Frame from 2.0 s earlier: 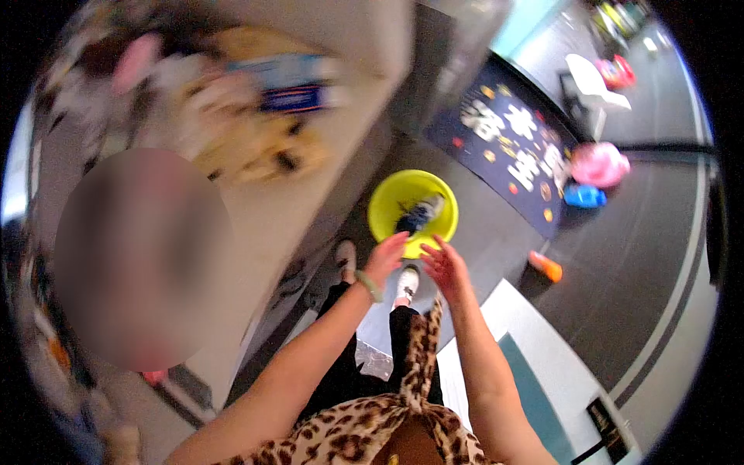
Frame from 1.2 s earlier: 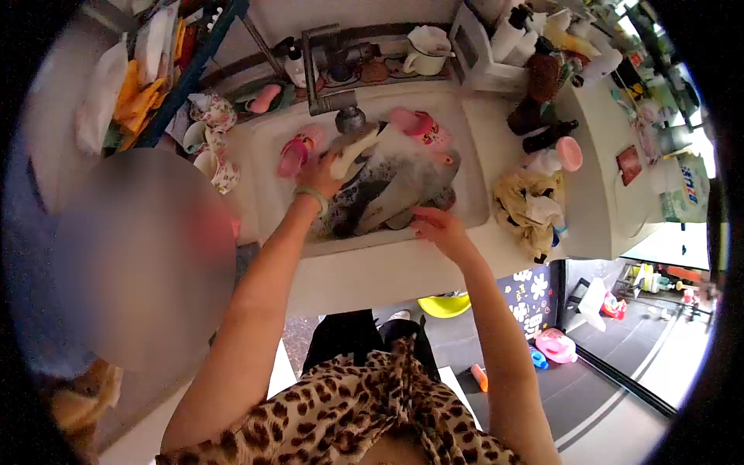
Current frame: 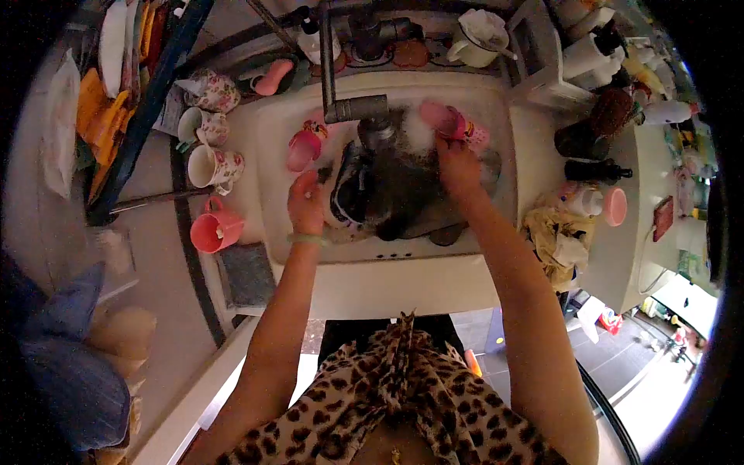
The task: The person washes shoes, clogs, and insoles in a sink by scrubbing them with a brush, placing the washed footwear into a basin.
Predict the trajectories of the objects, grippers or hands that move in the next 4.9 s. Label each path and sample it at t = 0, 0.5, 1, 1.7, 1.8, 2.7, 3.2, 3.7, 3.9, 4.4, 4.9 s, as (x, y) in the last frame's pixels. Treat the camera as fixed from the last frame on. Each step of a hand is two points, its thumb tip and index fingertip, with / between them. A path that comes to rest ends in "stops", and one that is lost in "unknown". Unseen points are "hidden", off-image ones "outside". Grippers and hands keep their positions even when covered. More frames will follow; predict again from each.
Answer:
navy and white sneaker: (349, 186) (349, 182) (349, 179) (365, 178) (383, 175) (381, 169) (378, 179) (386, 186) (390, 180) (389, 182) (382, 177)
scrub brush with handle: hidden (436, 151) (419, 169) (380, 158) (380, 157) (374, 153) (371, 151) (372, 172) (384, 162) (374, 155) (367, 148)
left hand: (319, 183)/(311, 171) (373, 188)/(366, 184) (350, 172)/(349, 174) (367, 161)/(371, 166) (364, 158)/(372, 162) (361, 156)/(377, 156) (353, 153)/(377, 159) (357, 156)/(375, 160) (359, 155)/(377, 153) (359, 157)/(375, 168) (351, 151)/(378, 157)
right hand: (449, 160)/(442, 139) (453, 181)/(451, 149) (438, 196)/(430, 177) (409, 181)/(395, 163) (410, 162)/(401, 142) (398, 170)/(391, 157) (387, 178)/(381, 166) (394, 198)/(379, 182) (406, 188)/(393, 173) (398, 179)/(385, 166) (382, 171)/(371, 156)

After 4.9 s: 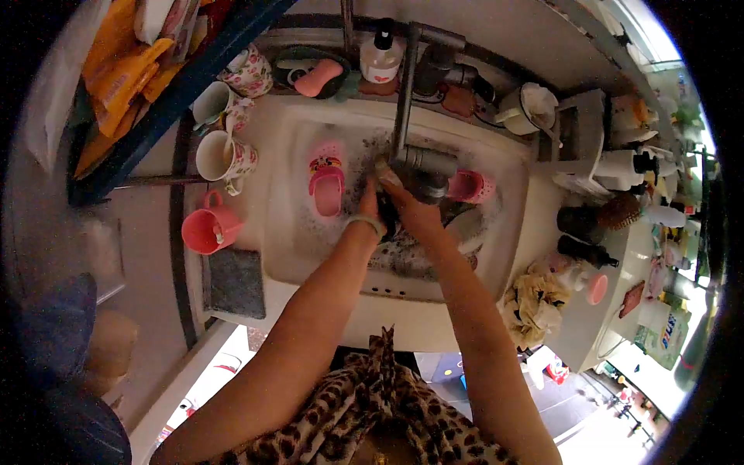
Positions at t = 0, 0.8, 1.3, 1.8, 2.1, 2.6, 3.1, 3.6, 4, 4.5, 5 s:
navy and white sneaker: (388, 206) (389, 209) (403, 213) (400, 207) (404, 208) (402, 211) (392, 213) (390, 222) (390, 219) (407, 222) (407, 213)
scrub brush with handle: (388, 177) (389, 191) hidden hidden hidden hidden (403, 191) (393, 214) (396, 203) (404, 217) (463, 200)
left hand: (366, 172)/(387, 183) (363, 176)/(385, 181) (392, 192)/(393, 197) (396, 197)/(390, 190) (383, 183)/(392, 192) (381, 184)/(396, 192) (373, 179)/(393, 187) (368, 185)/(397, 192) (368, 181)/(394, 185) (390, 194)/(404, 194) (424, 227)/(419, 230)
right hand: (398, 205)/(390, 186) (404, 218)/(396, 200) (432, 202)/(429, 194) (419, 211)/(415, 199) (432, 204)/(428, 195) (422, 205)/(417, 189) (408, 225)/(405, 207) (403, 244)/(399, 228) (404, 234)/(399, 218) (413, 249)/(409, 231) (454, 214)/(454, 203)

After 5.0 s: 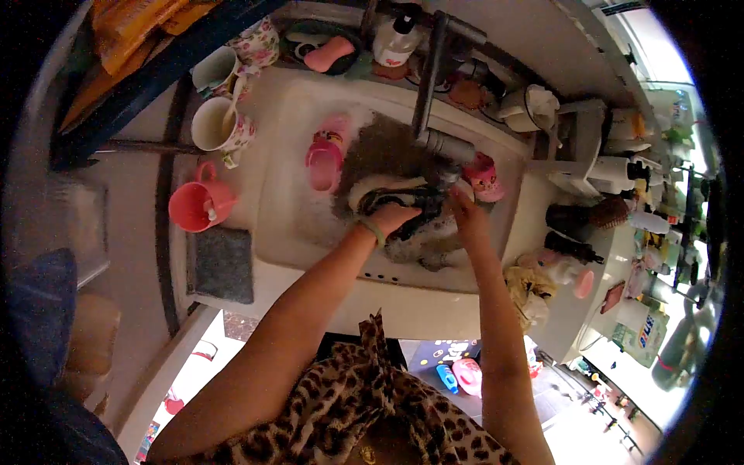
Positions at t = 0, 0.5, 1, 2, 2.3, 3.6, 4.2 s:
navy and white sneaker: (401, 198) (407, 198) (406, 198) (382, 202) (382, 200) (372, 186) (364, 210)
scrub brush with handle: (462, 188) (423, 191) (416, 191) hidden hidden (448, 202) (405, 193)
left hand: (418, 212)/(411, 216) (413, 221)/(404, 210) (413, 221)/(402, 221) (372, 183)/(366, 187) (370, 177)/(369, 182) (381, 170)/(375, 179) (360, 173)/(365, 174)
right hand: (452, 202)/(452, 190) (426, 227)/(425, 208) (437, 217)/(433, 196) (417, 196)/(415, 186) (428, 208)/(427, 197) (406, 214)/(405, 196) (398, 223)/(393, 206)

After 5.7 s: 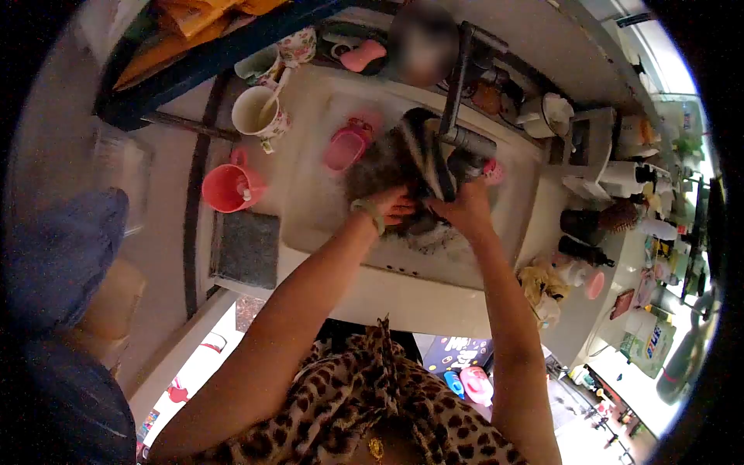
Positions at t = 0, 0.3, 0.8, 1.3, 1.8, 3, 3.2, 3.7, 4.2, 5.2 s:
navy and white sneaker: (429, 157) (404, 180) (404, 184) (393, 183) (401, 173) (417, 176) (402, 185) (402, 184) (426, 214) (490, 213)
left hand: (409, 184)/(412, 190) (349, 165)/(354, 164) (348, 155)/(362, 155) (377, 208)/(376, 163) (379, 204)/(378, 150) (395, 211)/(401, 146) (388, 212)/(387, 163) (388, 204)/(385, 166) (351, 200)/(350, 181) (395, 242)/(400, 219)
right hand: (432, 202)/(456, 154) (415, 210)/(412, 162) (432, 215)/(406, 166) (412, 206)/(384, 168) (416, 195)/(390, 160) (442, 209)/(415, 162) (424, 200)/(397, 166) (421, 211)/(397, 172) (454, 265)/(444, 205) (495, 281)/(539, 225)

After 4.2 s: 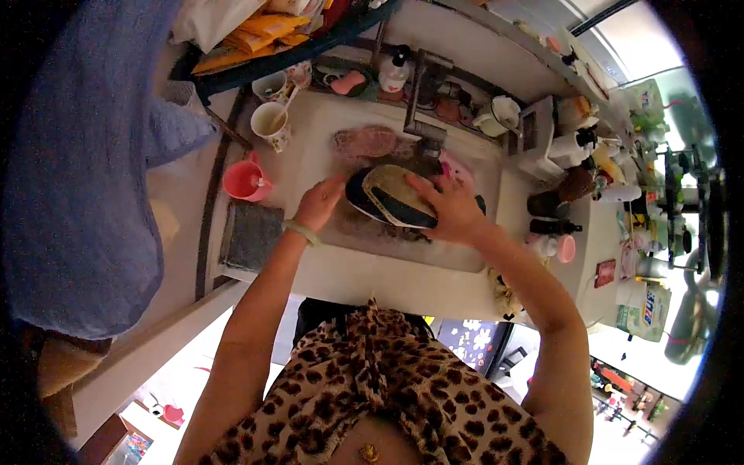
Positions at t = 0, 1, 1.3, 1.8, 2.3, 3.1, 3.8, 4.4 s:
navy and white sneaker: (403, 198) (455, 190) (464, 205) (507, 286) (431, 349) (435, 322) hidden hidden
scrub brush with handle: (456, 231) (456, 231) (456, 231) (456, 231) hidden hidden (448, 204) (458, 195)
small pink clog: (365, 142) (365, 142) (365, 142) (365, 142) (365, 142) (365, 142) (365, 142) (367, 185)
left hand: (343, 187)/(342, 176) (380, 224)/(384, 207) (399, 250)/(404, 234) (394, 266)/(394, 253) (389, 256)/(388, 243) (389, 262)/(393, 252) (389, 226)/(398, 207) (369, 179)/(364, 178)
right hand: (429, 228)/(412, 176) (465, 239)/(490, 183) (465, 248)/(495, 203) (502, 314)/(527, 291) (436, 357)/(434, 349) (441, 365)/(440, 360) (445, 206)/(453, 196) (458, 212)/(458, 210)

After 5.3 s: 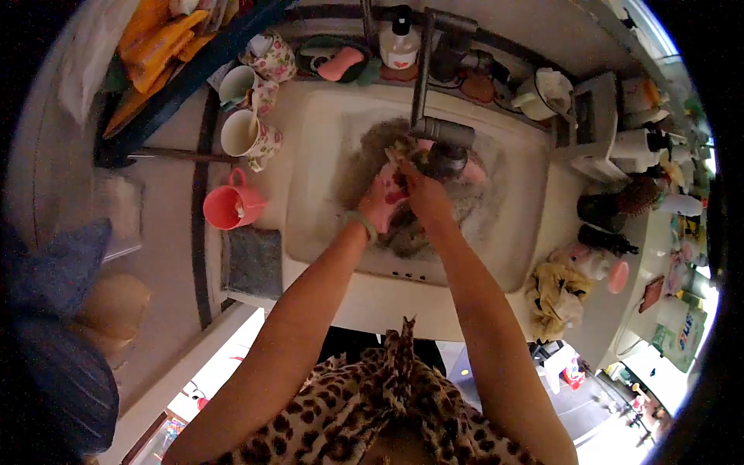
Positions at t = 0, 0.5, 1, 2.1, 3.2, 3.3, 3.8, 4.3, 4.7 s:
scrub brush with handle: (401, 157) (389, 180) (429, 162) (433, 188) (402, 177) (396, 162) (391, 160) (391, 188) (467, 213)
small pink clog: (391, 189) (393, 193) (388, 180) (379, 167) (381, 185) (383, 190) (390, 211) (377, 182) (354, 187)
left hand: (405, 189)/(398, 179) (406, 205)/(395, 178) (377, 160)/(394, 159) (358, 150)/(379, 147) (371, 169)/(388, 166) (374, 174)/(387, 174) (391, 187)/(397, 185) (378, 167)/(376, 159) (441, 165)/(442, 148)
right hand: (408, 191)/(399, 171) (400, 216)/(391, 199) (434, 183)/(432, 169) (443, 220)/(435, 195) (412, 203)/(408, 187) (406, 174)/(402, 163) (401, 184)/(396, 168) (412, 218)/(405, 200) (472, 243)/(472, 225)

